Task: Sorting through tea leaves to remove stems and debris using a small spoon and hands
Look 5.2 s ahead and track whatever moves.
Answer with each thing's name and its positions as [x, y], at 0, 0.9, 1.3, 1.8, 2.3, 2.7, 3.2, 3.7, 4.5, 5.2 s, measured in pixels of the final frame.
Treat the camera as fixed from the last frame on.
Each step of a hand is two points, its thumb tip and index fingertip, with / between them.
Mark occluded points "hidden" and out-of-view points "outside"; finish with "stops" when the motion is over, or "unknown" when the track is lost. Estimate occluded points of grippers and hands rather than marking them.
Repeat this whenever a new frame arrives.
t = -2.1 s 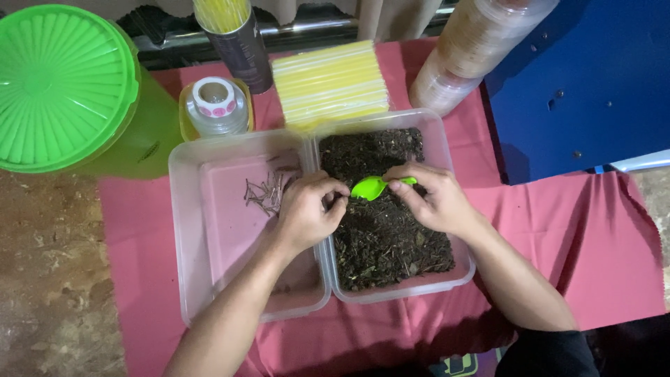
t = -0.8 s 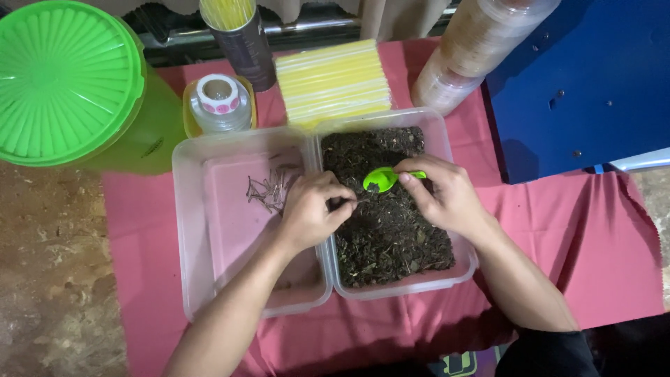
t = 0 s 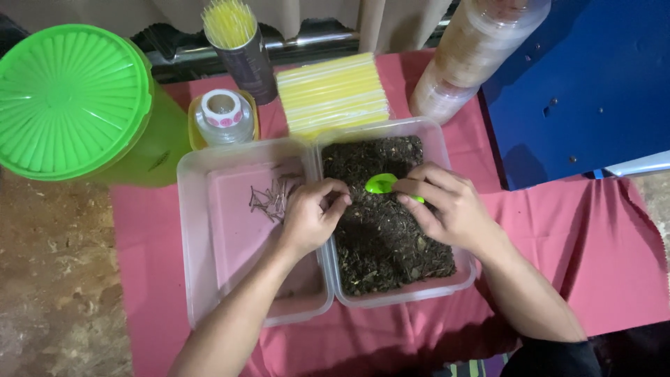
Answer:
green plastic spoon: [386, 184] [389, 175] [376, 169] [397, 177] [390, 187] [383, 189] [384, 188] [394, 198] [386, 186] [377, 191]
left hand: [349, 196]/[352, 193] [340, 189]/[341, 191] [342, 189]/[343, 190] [346, 197]/[345, 194] [347, 197]/[346, 196] [345, 197]/[345, 194] [345, 193]/[346, 192] [344, 193]/[344, 193] [335, 190]/[333, 192] [301, 201]/[291, 192]
right hand: [398, 195]/[393, 191] [401, 177]/[394, 174] [394, 179]/[385, 172] [407, 171]/[404, 166] [401, 176]/[395, 178] [393, 178]/[388, 181] [398, 173]/[391, 181] [406, 180]/[398, 185] [404, 182]/[395, 179] [392, 196]/[386, 192]

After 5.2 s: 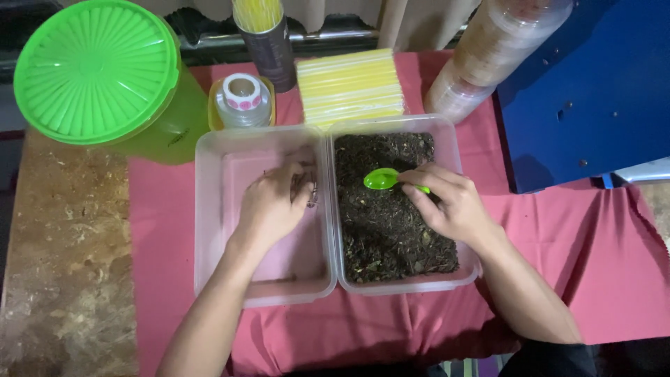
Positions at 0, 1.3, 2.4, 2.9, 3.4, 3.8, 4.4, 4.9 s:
green plastic spoon: [387, 179] [424, 144] [406, 179] [404, 181] [408, 174] [406, 178] [406, 178] [409, 183]
left hand: [311, 187]/[302, 178] [353, 176]/[350, 177] [357, 177]/[355, 180] [357, 178]/[358, 180] [358, 179]/[360, 179] [371, 197]/[380, 185] [376, 205]/[377, 202] [374, 202]/[379, 193]
right hand: [402, 184]/[396, 181] [432, 152]/[427, 145] [425, 167]/[416, 167] [427, 172]/[416, 175] [425, 167]/[415, 167] [421, 168]/[413, 169] stops

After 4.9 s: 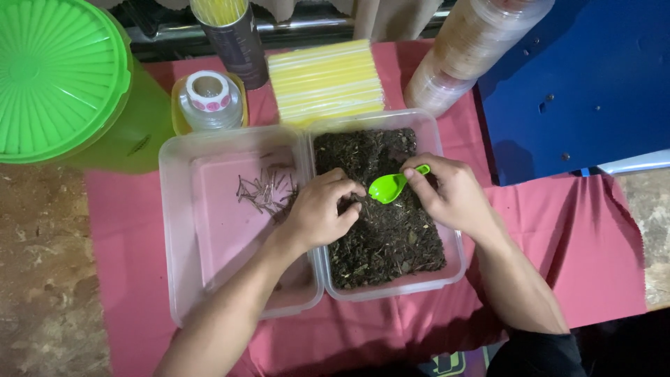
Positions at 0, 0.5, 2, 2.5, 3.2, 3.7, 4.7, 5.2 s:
green plastic spoon: [394, 184] [394, 178] [390, 191] [382, 201] [382, 210] [381, 209] [391, 191] [385, 192]
thin brown tea stem: hidden [365, 190] [348, 181] [301, 189] hidden hidden hidden hidden
left hand: [358, 204]/[363, 195] [354, 194]/[357, 186] [346, 178]/[343, 178] [296, 195]/[291, 196] [329, 217]/[334, 210] [350, 216]/[352, 209] [355, 201]/[352, 204] [356, 205]/[351, 207]
right hand: [406, 171]/[399, 169] [417, 154]/[408, 161] [407, 190]/[398, 188] [404, 188]/[397, 190] [399, 201]/[395, 201] [393, 196]/[390, 199] [416, 169]/[409, 178] [408, 178]/[401, 184]

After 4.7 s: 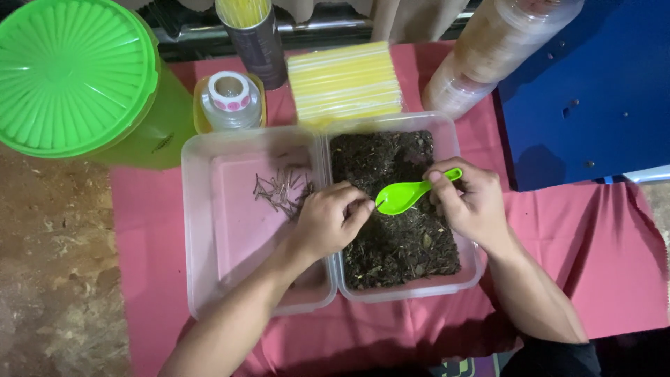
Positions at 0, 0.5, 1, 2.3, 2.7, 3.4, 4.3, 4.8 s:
green plastic spoon: [407, 194] [402, 195] [404, 193] [407, 188] [417, 180] [405, 186] [414, 179] [423, 196]
thin brown tea stem: [379, 203] [374, 203] [369, 199] [367, 190] [365, 192] [362, 194] [366, 194] hidden
left hand: [371, 203]/[368, 205] [372, 206]/[366, 209] [365, 198]/[365, 199] [363, 197]/[365, 195] [359, 196]/[360, 195] [358, 195]/[358, 188] [360, 201]/[362, 196] [361, 202]/[363, 197]
right hand: [434, 173]/[426, 181] [425, 181]/[418, 188] [427, 181]/[418, 187] [423, 184]/[416, 181] [429, 184]/[421, 179] [419, 178]/[412, 174] [438, 164]/[429, 167] [435, 179]/[435, 183]

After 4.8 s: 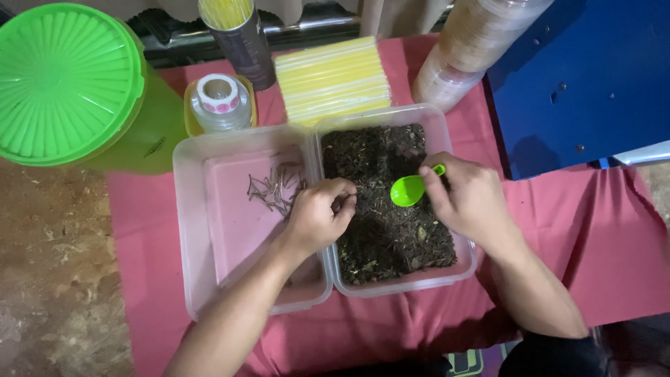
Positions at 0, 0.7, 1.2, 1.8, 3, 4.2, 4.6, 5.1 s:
green plastic spoon: [412, 187] [426, 185] [416, 188] [418, 177] [400, 183] [388, 194] [390, 191] [395, 189]
left hand: [352, 196]/[355, 191] [355, 198]/[356, 194] [354, 196]/[358, 194] [353, 195]/[355, 192] [350, 191]/[352, 188] [317, 193]/[316, 191] [295, 196]/[291, 186] [354, 199]/[354, 192]
right hand: [423, 170]/[424, 174] [432, 168]/[433, 169] [409, 192]/[421, 199] [421, 165]/[416, 170] [412, 177]/[409, 172] [406, 184]/[399, 182] [411, 178]/[403, 179] [415, 173]/[410, 172]

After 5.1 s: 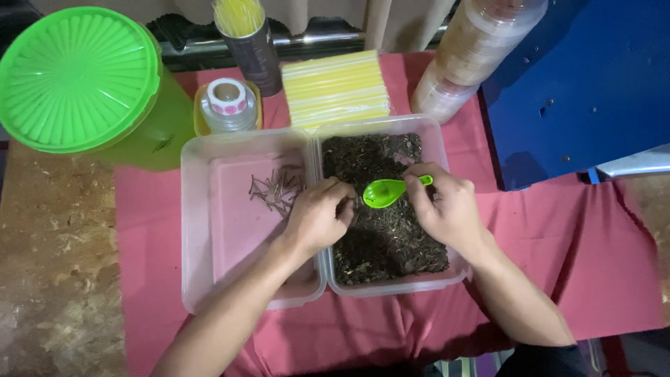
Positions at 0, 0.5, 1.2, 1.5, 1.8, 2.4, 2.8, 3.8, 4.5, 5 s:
green plastic spoon: [390, 191] [384, 191] [392, 190] [387, 188] [385, 189] [390, 176] [387, 181] [395, 171] [389, 178] [388, 176]
thin brown tea stem: hidden [364, 197] [369, 201] [362, 198] [362, 199] [353, 192] [349, 183] [343, 181] [348, 183] [349, 180]
left hand: [352, 202]/[353, 194] [347, 200]/[354, 200] [351, 198]/[351, 198] [362, 201]/[351, 201] [354, 197]/[352, 202] [349, 193]/[347, 192] [345, 184]/[346, 183] [337, 182]/[340, 175] [343, 185]/[344, 180] [342, 178]/[344, 174]
right hand: [410, 177]/[405, 176] [399, 179]/[395, 180] [413, 166]/[406, 173] [409, 167]/[403, 175] [406, 174]/[398, 177] [408, 181]/[398, 177] [409, 176]/[400, 176] [420, 167]/[411, 168] [404, 171]/[397, 171] [412, 166]/[402, 164]

